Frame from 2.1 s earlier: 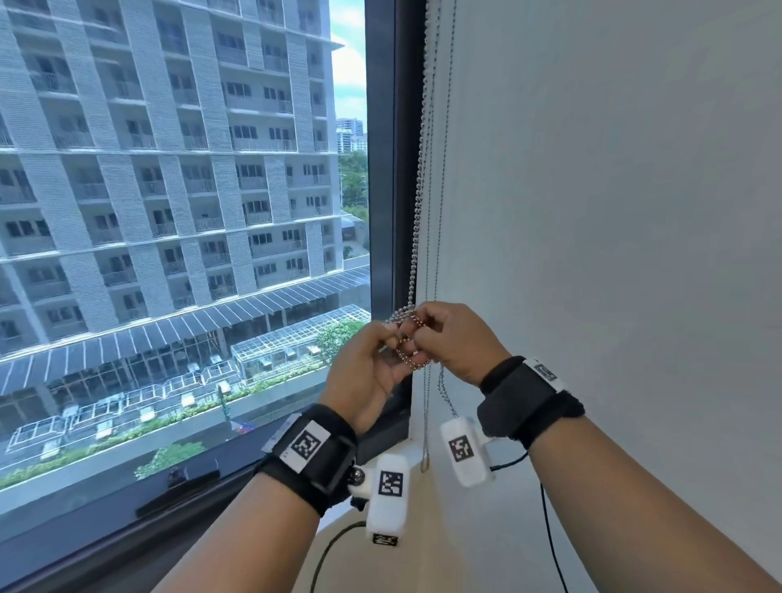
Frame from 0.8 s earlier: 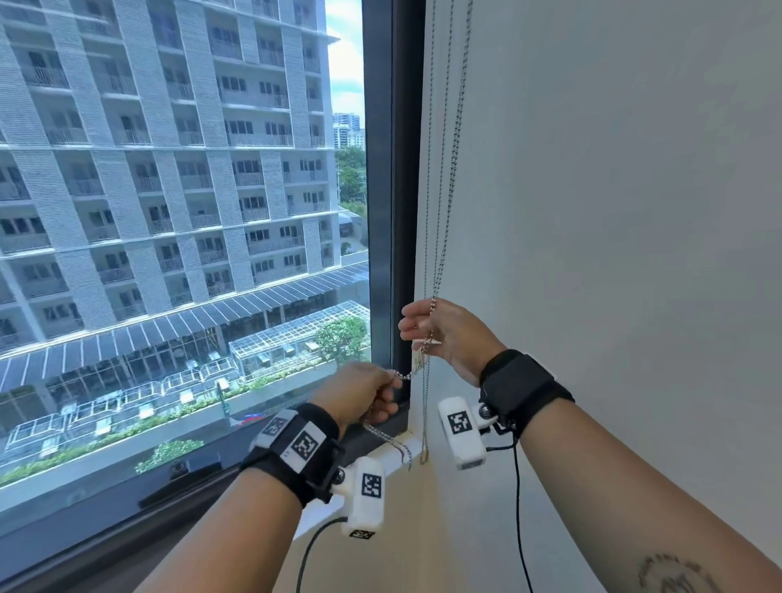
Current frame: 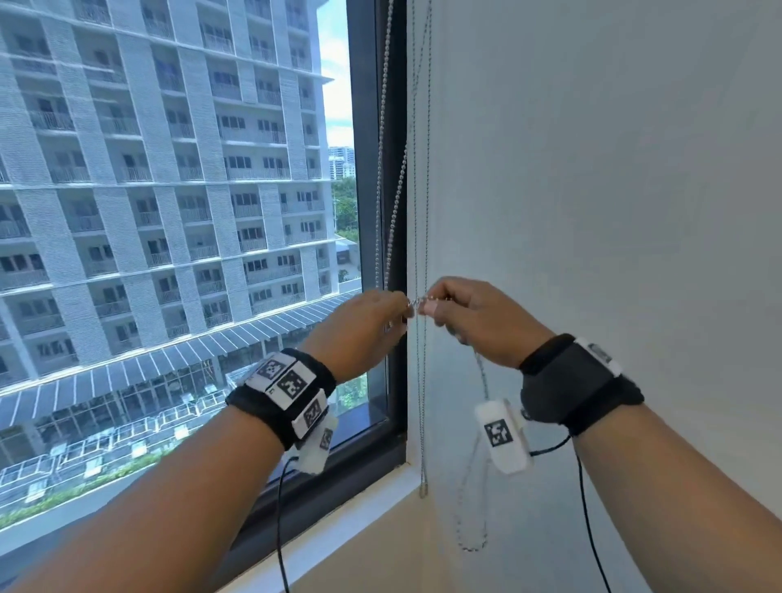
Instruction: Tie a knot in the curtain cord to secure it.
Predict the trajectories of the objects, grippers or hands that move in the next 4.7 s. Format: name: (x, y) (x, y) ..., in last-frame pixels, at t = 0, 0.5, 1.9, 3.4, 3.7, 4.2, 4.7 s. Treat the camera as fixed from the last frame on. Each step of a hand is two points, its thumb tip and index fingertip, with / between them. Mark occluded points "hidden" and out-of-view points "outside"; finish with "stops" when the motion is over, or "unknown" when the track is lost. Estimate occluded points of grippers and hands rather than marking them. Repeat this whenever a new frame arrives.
silver beaded curtain cord: (417, 303) (390, 196) (390, 204) (407, 203) (416, 229) (411, 275) (409, 273)
left hand: (404, 323)/(409, 321) (353, 250)/(372, 221) (381, 219)/(385, 224) (362, 204)/(396, 195) (381, 236)/(402, 239) (402, 284)/(415, 289) (405, 251)/(444, 247)
right hand: (424, 305)/(427, 318) (405, 180)/(400, 188) (405, 228)/(398, 210) (409, 230)/(409, 228) (417, 240)/(411, 248) (408, 244)/(396, 266) (395, 273)/(399, 290)

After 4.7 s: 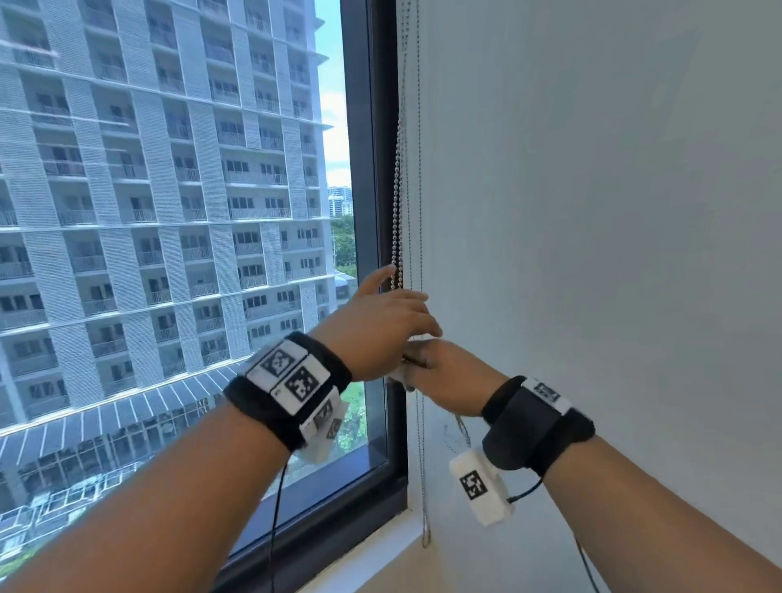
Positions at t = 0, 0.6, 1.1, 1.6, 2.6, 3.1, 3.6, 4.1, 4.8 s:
silver beaded curtain cord: (406, 362) (403, 166) (387, 149) (406, 195) (415, 171) (418, 170) (435, 226) (444, 278) (449, 264)
left hand: (401, 339)/(441, 333) (362, 200)/(383, 176) (410, 199)/(363, 218) (429, 215)/(411, 233) (373, 154)/(391, 173) (368, 164)/(382, 187) (416, 248)/(448, 254) (460, 329)/(480, 325) (462, 344)/(437, 328)
right hand: (392, 363)/(396, 381) (419, 168)/(423, 172) (423, 120)/(417, 132) (413, 193)/(410, 197) (424, 203)/(417, 194) (424, 203)/(415, 201) (448, 216)/(427, 217) (455, 255)/(441, 250) (438, 263)/(424, 262)

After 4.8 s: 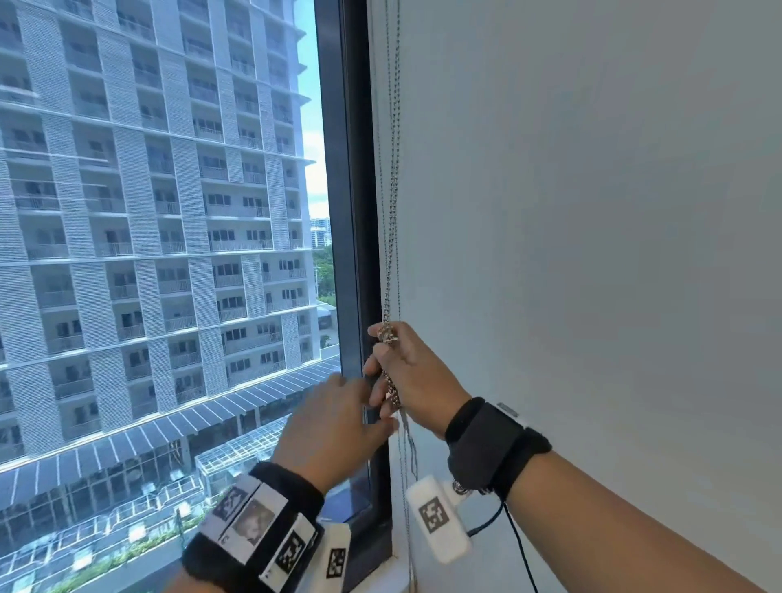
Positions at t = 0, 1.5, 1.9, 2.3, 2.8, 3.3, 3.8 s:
silver beaded curtain cord: (389, 340) (354, 133) (371, 174) (357, 199) (366, 227) (349, 242) (366, 286)
left hand: (399, 416)/(379, 400) (358, 188)/(377, 211) (370, 211)/(378, 204) (383, 208)/(365, 203) (373, 249)/(353, 212) (340, 273)/(341, 256) (359, 313)/(357, 297)
right hand: (377, 341)/(366, 338) (365, 121)/(368, 115) (389, 160)/(387, 149) (367, 191)/(366, 184) (378, 240)/(376, 218) (363, 257)/(357, 226) (361, 232)/(348, 255)

